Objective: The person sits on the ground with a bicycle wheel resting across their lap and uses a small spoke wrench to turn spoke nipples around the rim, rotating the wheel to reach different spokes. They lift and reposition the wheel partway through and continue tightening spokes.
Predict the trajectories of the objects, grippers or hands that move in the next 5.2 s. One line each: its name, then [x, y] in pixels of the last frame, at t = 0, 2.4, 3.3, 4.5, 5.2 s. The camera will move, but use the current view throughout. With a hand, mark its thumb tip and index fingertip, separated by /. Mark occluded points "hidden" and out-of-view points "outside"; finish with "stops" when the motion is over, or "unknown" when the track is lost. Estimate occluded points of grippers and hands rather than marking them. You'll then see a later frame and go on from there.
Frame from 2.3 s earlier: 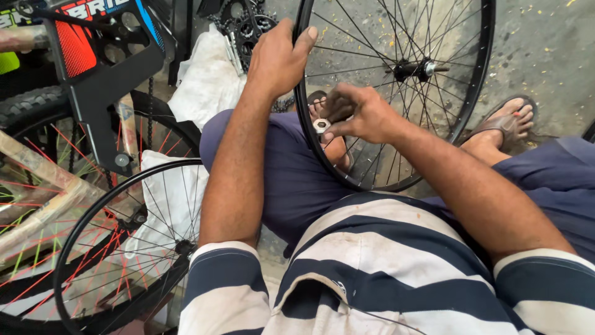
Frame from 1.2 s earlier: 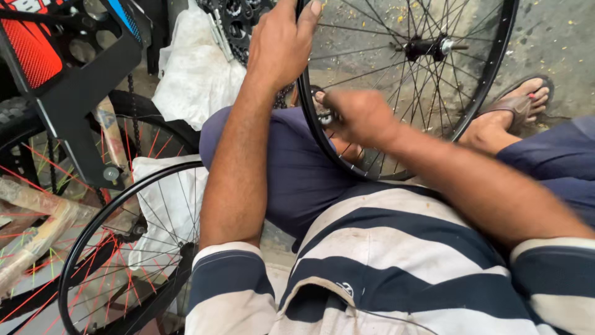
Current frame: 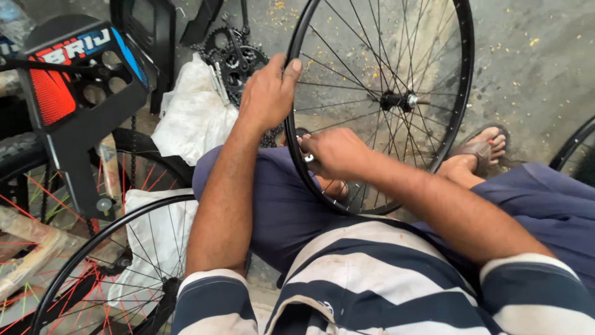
small round metal spoke wrench: [309, 158] [308, 155] [316, 175] [311, 155] [311, 151]
left hand: [296, 63]/[287, 69] [286, 86]/[288, 79] [298, 51]/[286, 51] [299, 60]/[286, 62] [297, 56]/[287, 55]
right hand: [311, 163]/[310, 149] [314, 166]/[300, 144] [324, 187]/[326, 175] [315, 162]/[308, 145] [319, 163]/[313, 147]

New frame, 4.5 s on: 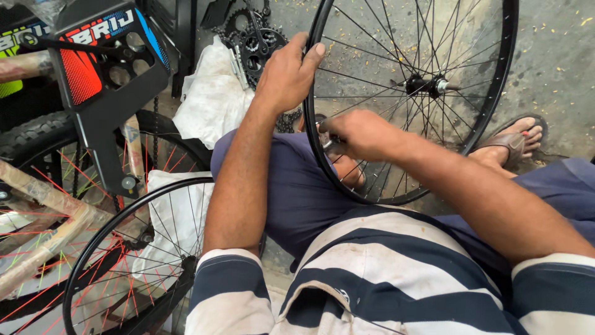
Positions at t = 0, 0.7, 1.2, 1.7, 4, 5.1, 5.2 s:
small round metal spoke wrench: [328, 144] [329, 140] [327, 138] [329, 138] [329, 145] [341, 138] [332, 140]
right hand: [333, 151]/[326, 134] [336, 152]/[331, 136] [329, 155]/[323, 137] [337, 146]/[322, 128] [330, 158]/[324, 135] [349, 151]/[344, 141] [336, 149]/[334, 139]

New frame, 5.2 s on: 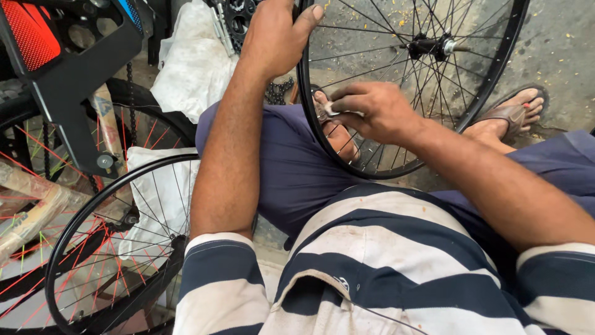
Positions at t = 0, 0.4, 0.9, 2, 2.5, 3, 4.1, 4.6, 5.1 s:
small round metal spoke wrench: [332, 109] [324, 111] [324, 111] [326, 103] [326, 108] [320, 110] [324, 121] [330, 118] [327, 115]
left hand: [319, 10]/[303, 3] [318, 2]/outside outside outside outside outside unknown
right hand: [336, 120]/[333, 108] [329, 111]/[325, 103] [323, 121]/[312, 107] [330, 117]/[322, 99] [328, 122]/[319, 103] [326, 112]/[318, 89] [323, 122]/[321, 104] [327, 127]/[321, 108] [329, 124]/[326, 114]

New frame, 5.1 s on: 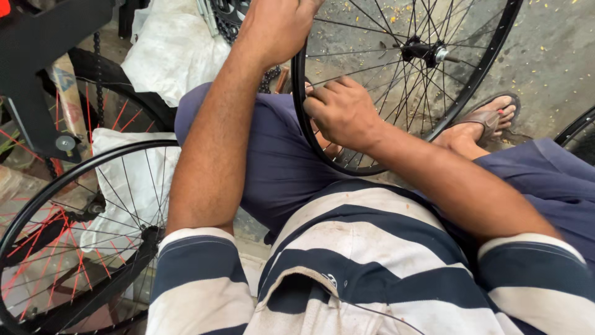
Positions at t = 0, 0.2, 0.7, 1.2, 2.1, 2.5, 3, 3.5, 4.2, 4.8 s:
small round metal spoke wrench: [315, 109] [314, 108] [314, 114] [346, 70] [317, 78] [306, 81] [316, 87] [313, 83] [311, 88] [309, 93]
right hand: [316, 118]/[314, 107] [320, 118]/[313, 102] [321, 121]/[316, 101] [342, 84]/[349, 67] [310, 93]/[313, 80] [303, 87]/[308, 70] [313, 93]/[312, 78] [311, 93]/[317, 77] [309, 90]/[311, 79] [310, 101]/[316, 82]

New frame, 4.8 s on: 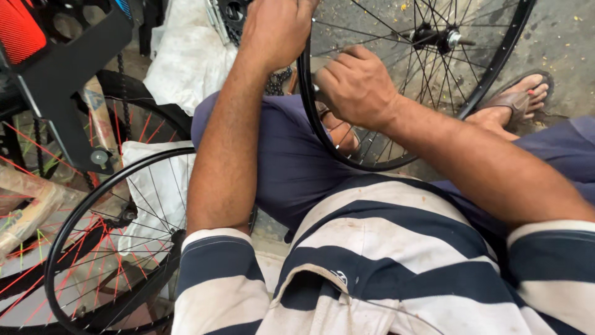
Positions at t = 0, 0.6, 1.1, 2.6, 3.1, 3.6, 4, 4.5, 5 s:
small round metal spoke wrench: [317, 90] [319, 83] [324, 84] [353, 106] [328, 121] [326, 112] [332, 124] [332, 130] [333, 125]
left hand: [310, 3]/outside outside outside unknown
right hand: [318, 98]/[323, 78] [323, 103]/[317, 79] [327, 87]/[327, 72] [352, 115]/[353, 103] [337, 132]/[328, 123] [332, 140]/[335, 136] [340, 141]/[324, 126] [339, 139]/[333, 105] [341, 143]/[335, 120]

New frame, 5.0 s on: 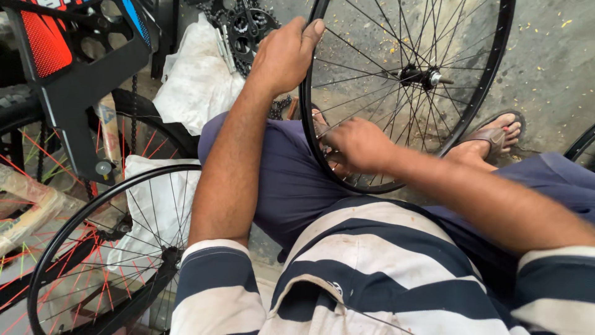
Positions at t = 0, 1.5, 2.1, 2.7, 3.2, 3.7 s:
small round metal spoke wrench: [327, 149] [343, 120] [322, 129] [322, 125] [319, 132] [319, 130]
left hand: [318, 23]/[302, 40] [308, 55]/[293, 55] [309, 28]/[292, 50] [315, 27]/[295, 45] [314, 35]/[295, 50] [316, 33]/[296, 45]
right hand: [334, 166]/[329, 145] [346, 135]/[344, 121] [324, 138]/[323, 120] [324, 143]/[320, 119] [323, 145]/[311, 124] [330, 141]/[329, 123]

